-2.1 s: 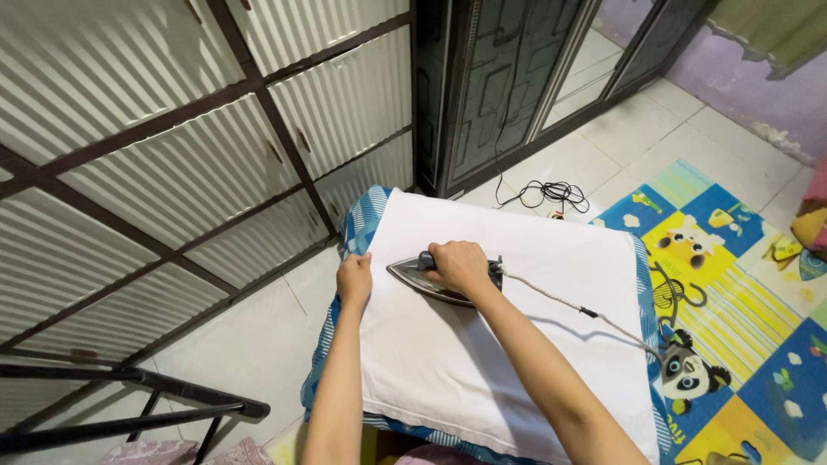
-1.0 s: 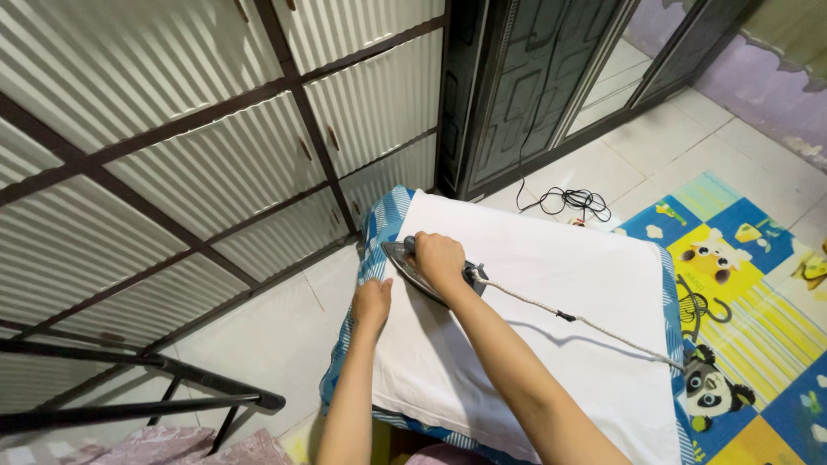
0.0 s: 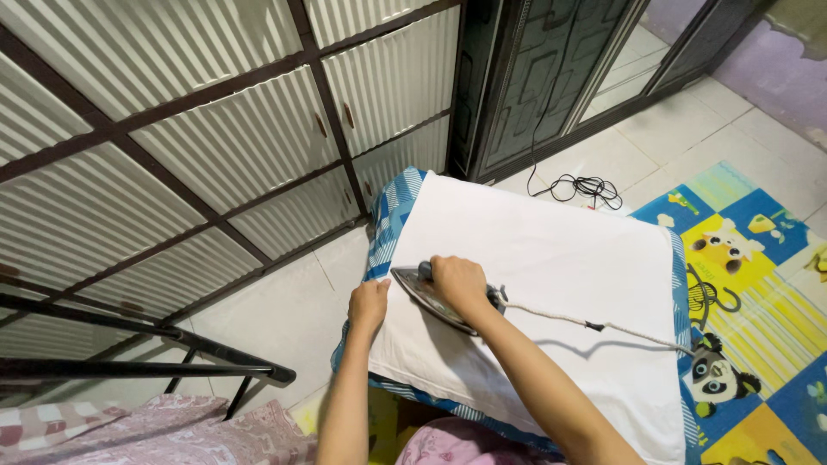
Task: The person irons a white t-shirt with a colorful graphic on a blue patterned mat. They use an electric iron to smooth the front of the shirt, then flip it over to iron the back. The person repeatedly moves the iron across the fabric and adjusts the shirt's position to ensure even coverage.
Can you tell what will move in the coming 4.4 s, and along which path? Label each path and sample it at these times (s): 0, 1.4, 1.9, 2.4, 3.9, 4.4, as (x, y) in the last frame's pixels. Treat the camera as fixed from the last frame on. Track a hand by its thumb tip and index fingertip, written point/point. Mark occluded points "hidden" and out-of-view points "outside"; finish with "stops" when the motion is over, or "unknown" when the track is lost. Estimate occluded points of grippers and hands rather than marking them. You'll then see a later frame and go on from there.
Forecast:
grey electric iron: (446, 296) (616, 347) (620, 414) (635, 377) (557, 323) (522, 327)
left hand: (388, 279)/(382, 294) (539, 335)/(523, 297) (512, 339)/(501, 302) (455, 315)/(434, 281) (382, 290)/(372, 299) (378, 310)/(368, 320)
right hand: (424, 283)/(439, 274) (605, 326)/(639, 332) (601, 410)/(629, 399) (621, 358)/(649, 354) (538, 314)/(554, 303) (503, 325)/(521, 309)

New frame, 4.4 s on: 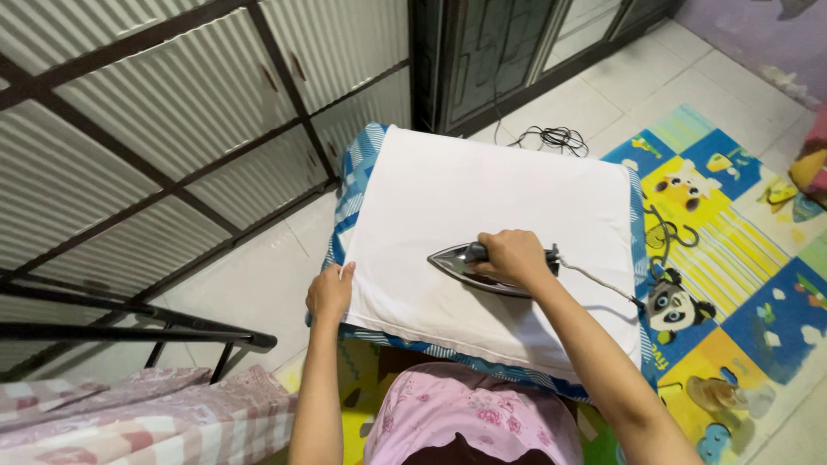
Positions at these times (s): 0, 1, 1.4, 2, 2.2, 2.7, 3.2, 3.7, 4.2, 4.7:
grey electric iron: (488, 267) (390, 279) (390, 284) (371, 280) (386, 291) (374, 295) (383, 304) (401, 310) (404, 311) (433, 304)
left hand: (351, 264)/(342, 276) (337, 293)/(336, 310) (337, 297)/(337, 309) (329, 298)/(331, 313) (329, 299)/(329, 316) (321, 300)/(330, 318) (318, 300)/(326, 316) stops
right hand: (471, 267)/(487, 251) (367, 280)/(385, 263) (368, 284)/(385, 271) (348, 278)/(362, 264) (366, 296)/(380, 279) (347, 301)/(363, 287) (369, 302)/(374, 304) (382, 323)/(385, 328) (383, 327)/(388, 334) (418, 309)/(428, 301)

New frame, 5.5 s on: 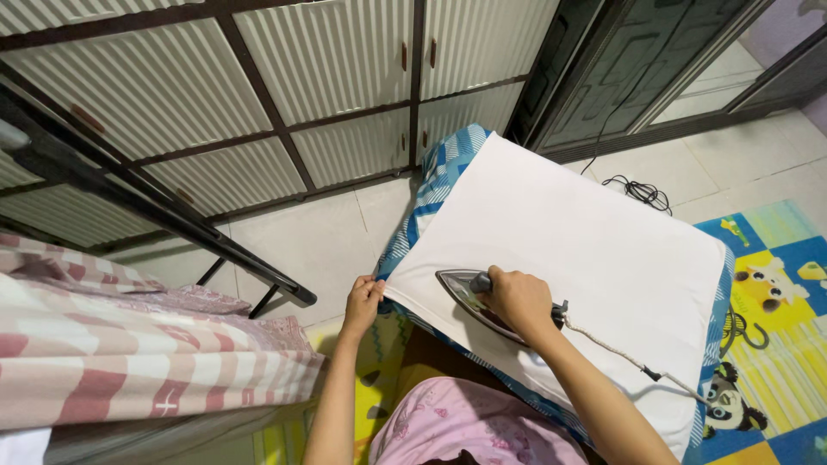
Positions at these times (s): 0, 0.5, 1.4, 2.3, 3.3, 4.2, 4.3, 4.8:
grey electric iron: (495, 304) (471, 284) (471, 239) (471, 259) (472, 288) (451, 277) (446, 272) (494, 300)
left hand: (382, 283)/(380, 299) (395, 268)/(388, 266) (427, 237)/(417, 247) (419, 246)/(412, 255) (406, 258)/(393, 276) (394, 280)/(392, 288) (393, 280)/(391, 288) (390, 277)/(380, 282)
right hand: (476, 295)/(492, 283) (452, 281)/(470, 268) (457, 226)/(471, 219) (455, 247)/(469, 240) (453, 281)/(470, 272) (430, 271)/(445, 262) (425, 267)/(439, 259) (477, 291)/(492, 285)

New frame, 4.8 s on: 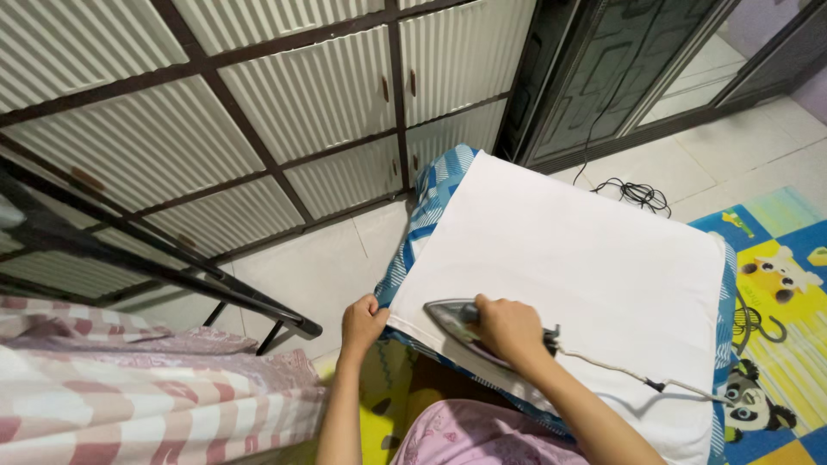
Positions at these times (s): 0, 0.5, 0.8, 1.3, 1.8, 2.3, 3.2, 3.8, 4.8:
grey electric iron: (486, 328) (489, 259) (472, 228) (490, 256) (495, 262) (498, 260) (509, 231) (503, 209) (501, 194)
left hand: (382, 309)/(372, 315) (460, 278)/(439, 248) (459, 279)/(439, 248) (460, 276)/(438, 247) (459, 277)/(437, 248) (459, 277)/(437, 248) (471, 237)/(452, 209) (467, 239)/(449, 211) (469, 242)/(449, 216)
right hand: (468, 319)/(483, 312) (474, 245)/(490, 238) (459, 213)/(474, 207) (474, 243)/(492, 235) (492, 262)/(501, 239) (483, 248)/(505, 239) (498, 212)/(518, 210) (491, 190)/(511, 187) (492, 169)/(509, 167)

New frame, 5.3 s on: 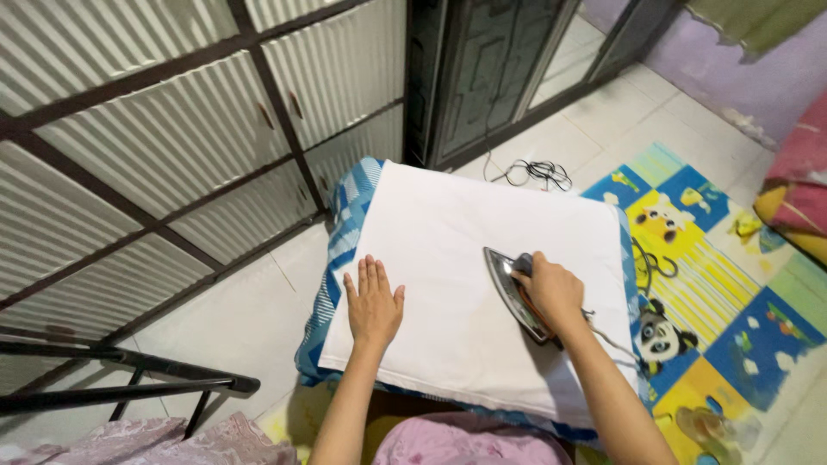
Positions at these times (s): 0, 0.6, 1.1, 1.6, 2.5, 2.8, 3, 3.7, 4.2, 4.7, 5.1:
grey electric iron: (527, 294) (500, 301) (511, 339) (554, 346) (584, 382) (577, 315) (571, 301) (542, 287) (580, 345) (610, 333) (617, 274)
left hand: (402, 287)/(376, 260) (408, 307)/(388, 278) (389, 300)/(359, 276) (377, 300)/(352, 283) (485, 309)/(472, 279) (481, 309)/(467, 279) (479, 308)/(465, 278) (448, 297)/(442, 270) (499, 302)/(482, 270) (545, 333)/(525, 291) (542, 333)/(524, 292)
right hand: (512, 273)/(538, 271) (482, 292)/(505, 280) (496, 347)/(513, 329) (538, 330)/(566, 331) (567, 376)/(593, 369) (567, 295)/(593, 297) (558, 283)/(581, 281) (524, 272)/(545, 264) (570, 327)/(595, 330) (609, 314)/(636, 323) (619, 253)/(643, 260)

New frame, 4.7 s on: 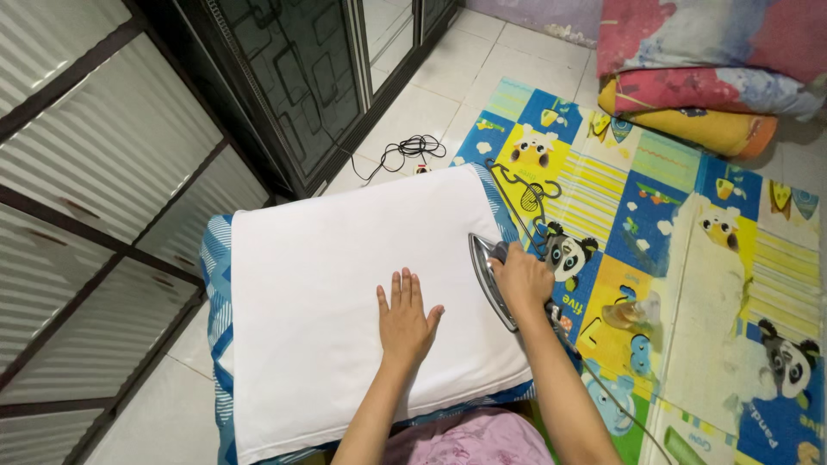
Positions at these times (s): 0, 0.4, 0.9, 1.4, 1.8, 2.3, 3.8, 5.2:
grey electric iron: (498, 278) (487, 221) (487, 234) (492, 229) (491, 226) (487, 214) (517, 232) (535, 323)
left hand: (442, 306)/(411, 276) (440, 307)/(411, 277) (441, 291)/(413, 261) (459, 174)/(469, 173) (468, 172)/(468, 172) (468, 175)/(466, 172) (501, 280)/(485, 252) (405, 334)/(384, 309)
right hand: (489, 262)/(514, 259) (480, 202)/(502, 199) (481, 215)/(504, 211) (484, 212)/(505, 211) (483, 213)/(506, 216) (480, 204)/(502, 209) (506, 213)/(531, 207) (525, 311)/(550, 299)

